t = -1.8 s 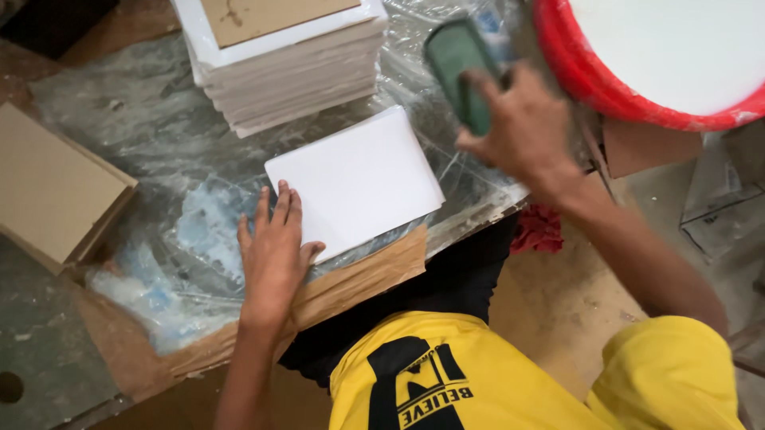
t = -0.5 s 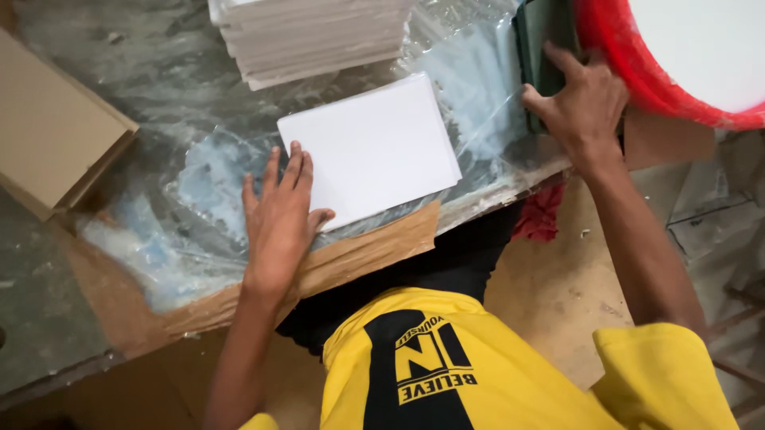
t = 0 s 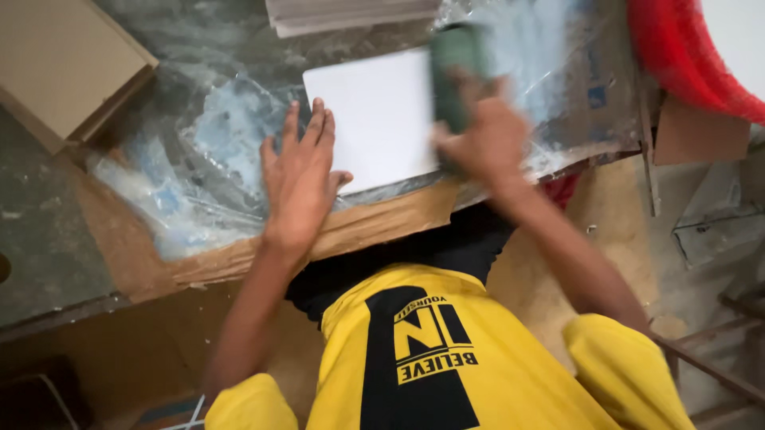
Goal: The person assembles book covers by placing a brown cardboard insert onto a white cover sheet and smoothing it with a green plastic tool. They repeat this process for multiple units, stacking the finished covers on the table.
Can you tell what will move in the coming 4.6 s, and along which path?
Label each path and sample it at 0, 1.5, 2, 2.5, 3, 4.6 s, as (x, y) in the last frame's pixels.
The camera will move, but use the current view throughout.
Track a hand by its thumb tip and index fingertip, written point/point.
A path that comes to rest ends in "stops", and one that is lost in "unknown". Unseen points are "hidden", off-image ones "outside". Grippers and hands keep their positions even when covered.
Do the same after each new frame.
green plastic tool: (460, 93) (536, 56) stops
brown cardboard insert: (62, 54) (84, 95) (394, 137) (394, 139) (392, 135) outside
white cover sheet: (377, 119) (377, 119) (377, 119) (377, 119) (390, 126) outside
left hand: (343, 183)/(325, 120) (95, 144)/(83, 125) (358, 198)/(368, 157) (343, 160)/(312, 124) (343, 165)/(315, 128) outside
right hand: (436, 136)/(454, 68) (483, 149)/(487, 120) (452, 157)/(452, 126) (427, 136)/(426, 119) (393, 167)/(390, 130) (531, 167)/(547, 133)

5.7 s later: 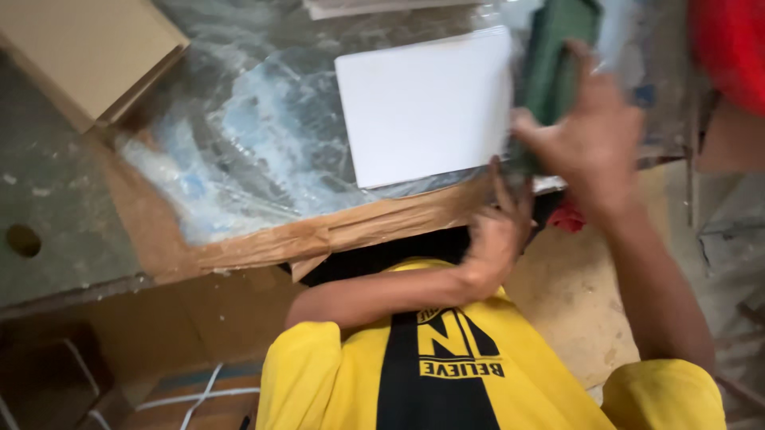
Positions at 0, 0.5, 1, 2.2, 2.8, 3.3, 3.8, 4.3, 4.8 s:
green plastic tool: (553, 81) (500, 37) (608, 58) stops
brown cardboard insert: (90, 42) (90, 42) (120, 58) (431, 128) (433, 127) (433, 124) (435, 124) (440, 119) (431, 0)
white cover sheet: (423, 107) (423, 107) (423, 107) (423, 107) (423, 107) (443, 117) (440, 118) (448, 114) (439, 4)
left hand: (501, 211)/(510, 180) (393, 165)/(359, 127) (138, 17)/(109, 25) (386, 195)/(409, 155) (376, 154)/(336, 119) (375, 156)/(352, 122) (368, 143)/(352, 127) (393, 156)/(359, 94) unknown
right hand: (507, 126)/(560, 53) (478, 109)/(503, 41) (501, 144)/(548, 90) (502, 156)/(498, 118) (431, 162)/(437, 122) (432, 163)/(437, 122) (434, 157)/(441, 117) (507, 162)/(509, 133) (614, 166)/(627, 133)

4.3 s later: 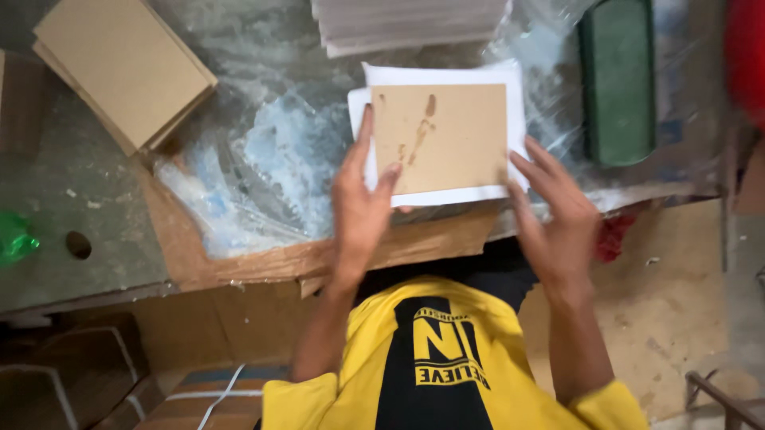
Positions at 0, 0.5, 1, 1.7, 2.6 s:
green plastic tool: (618, 81) (618, 81) (618, 81) (403, 124) (389, 121)
brown cardboard insert: (439, 139) (433, 22) outside hidden hidden
white cover sheet: (443, 135) (440, 29) outside hidden hidden
right hand: (511, 181)/(513, 152) (623, 191)/(637, 159) (636, 157)/(670, 123) (403, 158)/(425, 73) (394, 163)/(409, 97)

